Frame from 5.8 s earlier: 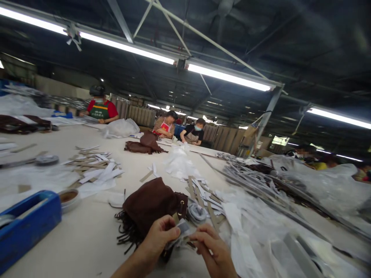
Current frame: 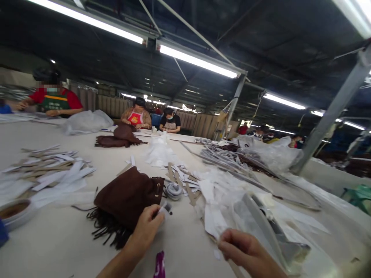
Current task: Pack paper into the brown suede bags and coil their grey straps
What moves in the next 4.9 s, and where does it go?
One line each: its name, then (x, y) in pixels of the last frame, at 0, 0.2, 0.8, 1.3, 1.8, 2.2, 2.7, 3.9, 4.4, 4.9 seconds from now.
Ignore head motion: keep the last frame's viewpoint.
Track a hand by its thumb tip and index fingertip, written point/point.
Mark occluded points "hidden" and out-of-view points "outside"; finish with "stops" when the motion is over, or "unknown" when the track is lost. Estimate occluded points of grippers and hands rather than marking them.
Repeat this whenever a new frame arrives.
brown suede fringed bag: (128, 198) (128, 198) (128, 198) (128, 198) (128, 198) (128, 198) (128, 198) (128, 198) (127, 187) (129, 182)
coiled grey strap: (164, 210) (167, 212) (166, 214) (168, 216) (168, 211) (167, 212) (166, 219) (153, 227) (106, 253) (116, 226)
left hand: (168, 211)/(167, 218) (166, 213)/(166, 219) (166, 214)/(164, 222) (165, 214)/(164, 224) (165, 210)/(165, 218) (164, 211)/(167, 215) (165, 221)/(167, 211) (146, 238)/(151, 234) (124, 214)/(127, 204) (125, 179)/(131, 181)

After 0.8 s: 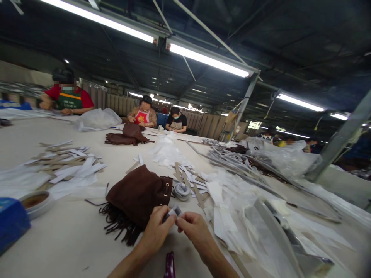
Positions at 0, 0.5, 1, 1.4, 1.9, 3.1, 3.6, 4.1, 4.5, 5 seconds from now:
brown suede fringed bag: (138, 195) (138, 195) (138, 195) (138, 195) (138, 195) (138, 195) (135, 184) (137, 180) (151, 173) (127, 183)
coiled grey strap: (174, 214) (175, 215) (175, 210) (174, 211) (174, 218) (161, 226) (116, 249) (124, 222) (117, 217) (58, 202)
coiled grey strap: (181, 191) (181, 191) (181, 191) (181, 191) (181, 191) (181, 191) (181, 191) (181, 191) (191, 167) (156, 219)
left hand: (174, 213)/(172, 222) (174, 213)/(172, 223) (174, 210)/(173, 218) (172, 211)/(175, 214) (173, 221)/(174, 211) (155, 237)/(160, 232) (133, 211)/(136, 201) (134, 176)/(139, 178) (132, 145)/(139, 147) (128, 217)/(128, 216)
right hand: (175, 218)/(178, 229) (175, 224)/(179, 220) (174, 216)/(181, 210) (174, 216)/(176, 219) (178, 221)/(178, 222) unknown

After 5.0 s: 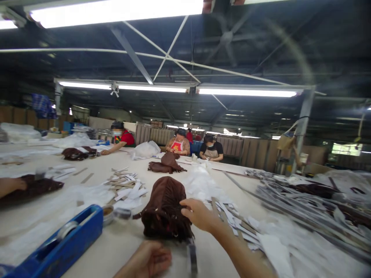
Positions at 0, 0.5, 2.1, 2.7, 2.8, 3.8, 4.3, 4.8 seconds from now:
coiled grey strap: (192, 259) (185, 252) (190, 250) stops
left hand: (166, 245)/(166, 244) (166, 233)/(168, 234) outside outside outside (161, 226)/(164, 231) (159, 224)/(165, 225) (164, 207)/(169, 200)
right hand: (184, 209)/(178, 205) (185, 261)/(187, 254) outside/(264, 269) outside outside/(260, 274) (182, 222)/(181, 233) (179, 228)/(183, 239) (180, 231)/(183, 242)

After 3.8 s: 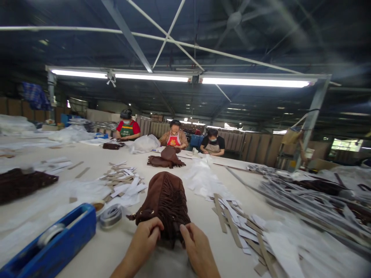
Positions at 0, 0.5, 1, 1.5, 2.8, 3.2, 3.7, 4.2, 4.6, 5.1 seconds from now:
brown suede fringed bag: (165, 205) (165, 204) (168, 205) (169, 205) (162, 211) (156, 212) (150, 215) (150, 216) (151, 216) (156, 215)
left hand: (159, 229)/(163, 235) (157, 226)/(164, 227) (163, 208)/(168, 199) (165, 210)/(165, 217) (171, 242)/(171, 254) (163, 251)/(162, 260) (159, 258)/(160, 264) (157, 260)/(158, 266) (138, 251)/(138, 272) (131, 244)/(133, 245)
right hand: (184, 225)/(182, 236) (180, 231)/(184, 243) (181, 234)/(185, 246) (182, 236)/(184, 247) (173, 229)/(170, 254) (164, 227)/(160, 246) (159, 232)/(155, 258) (154, 230)/(144, 264) (149, 247)/(152, 257) (155, 245)/(155, 253)

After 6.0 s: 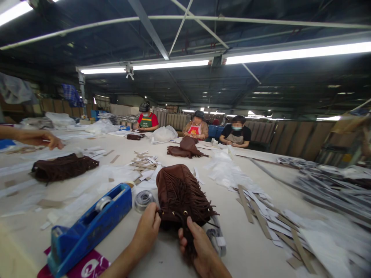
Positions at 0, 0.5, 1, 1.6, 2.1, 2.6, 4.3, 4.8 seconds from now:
white paper sheet: hidden hidden hidden hidden hidden hidden outside (197, 270)
left hand: (157, 214)/(160, 215) (157, 215)/(166, 214) (171, 222)/(173, 228) (182, 242)/(185, 237) (184, 235)/(189, 241) (189, 240)/(196, 249) (186, 245)/(188, 245) (189, 231)/(188, 234)
right hand: (187, 215)/(183, 228) (192, 215)/(186, 221) (187, 217)/(185, 229) (186, 223)/(183, 236) (183, 230)/(184, 240) (181, 225)/(177, 232) outside outside/(208, 271)

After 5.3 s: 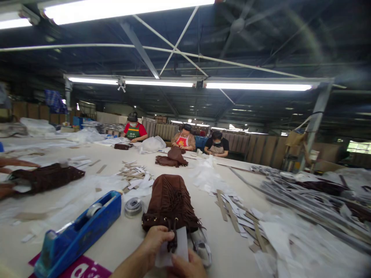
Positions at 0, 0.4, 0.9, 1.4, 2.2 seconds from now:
white paper sheet: (175, 247) (172, 249) (168, 251) (166, 242) (167, 242)
left hand: (178, 233)/(171, 237) (176, 232)/(172, 239) (171, 235)/(172, 236) (164, 237)/(161, 226) (164, 240)/(165, 237)
right hand: (173, 250)/(173, 250) (177, 243)/(175, 241) (173, 237)/(176, 245) (172, 238)/(174, 243) (172, 237)/(175, 240)

